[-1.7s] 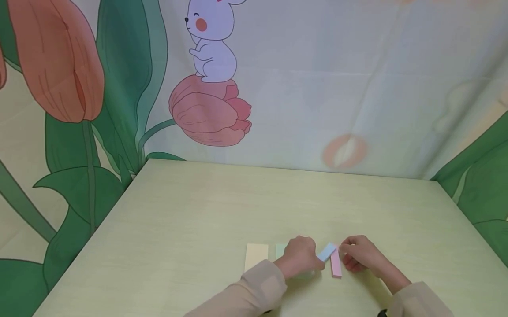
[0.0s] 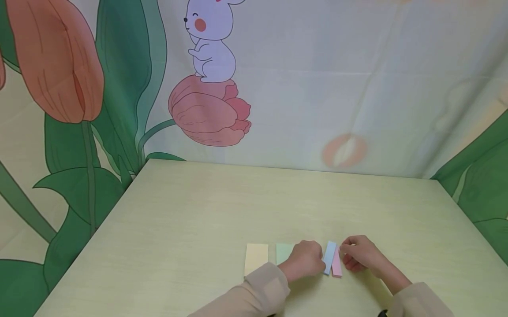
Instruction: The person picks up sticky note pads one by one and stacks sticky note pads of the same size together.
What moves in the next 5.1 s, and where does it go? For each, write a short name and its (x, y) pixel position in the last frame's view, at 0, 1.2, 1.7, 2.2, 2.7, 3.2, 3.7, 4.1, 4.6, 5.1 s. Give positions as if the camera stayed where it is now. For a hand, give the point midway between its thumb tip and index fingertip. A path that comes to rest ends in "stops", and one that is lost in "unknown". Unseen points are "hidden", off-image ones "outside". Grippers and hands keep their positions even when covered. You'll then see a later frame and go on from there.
left hand: (305, 253) (310, 255) (306, 254) (310, 258) (320, 254) (324, 254) (327, 255) (314, 240) (305, 236) (303, 235)
right hand: (325, 240) (327, 238) (326, 237) (325, 244) (327, 244) (327, 244) (331, 244) (328, 245) (321, 257) (323, 259)

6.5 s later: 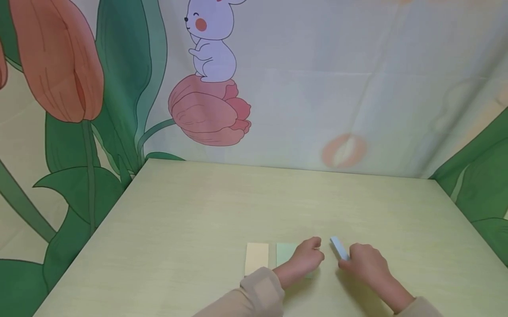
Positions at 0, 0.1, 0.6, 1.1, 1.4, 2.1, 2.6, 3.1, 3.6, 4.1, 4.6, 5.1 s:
left hand: (309, 238) (309, 238) (308, 238) (309, 239) (309, 239) (315, 241) (327, 247) (329, 248) (327, 247) stops
right hand: (333, 253) (333, 253) (335, 255) (335, 256) (335, 256) (331, 238) (331, 236) (329, 237) (325, 237) stops

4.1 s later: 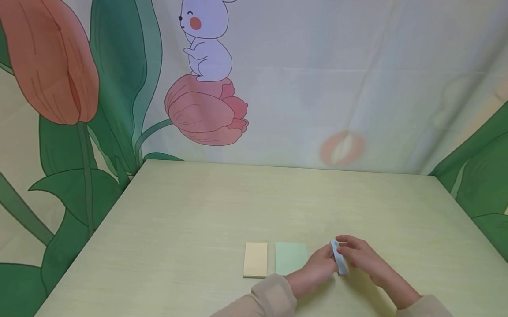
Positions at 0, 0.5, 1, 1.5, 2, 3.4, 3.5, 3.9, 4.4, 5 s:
left hand: (324, 245) (326, 245) (323, 246) (325, 253) (324, 257) (324, 248) stops

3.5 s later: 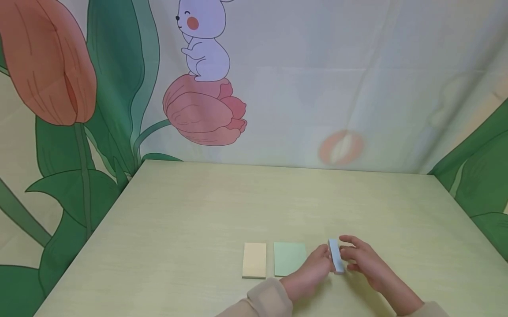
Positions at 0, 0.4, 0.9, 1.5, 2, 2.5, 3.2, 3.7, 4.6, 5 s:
left hand: (321, 247) (321, 246) (322, 247) (320, 249) (292, 250) (268, 239) (251, 236) (243, 236) (271, 231) unknown
right hand: (325, 235) (323, 237) (322, 235) (326, 235) (321, 232) (311, 238) (303, 242) (300, 240) (297, 231) (296, 230)

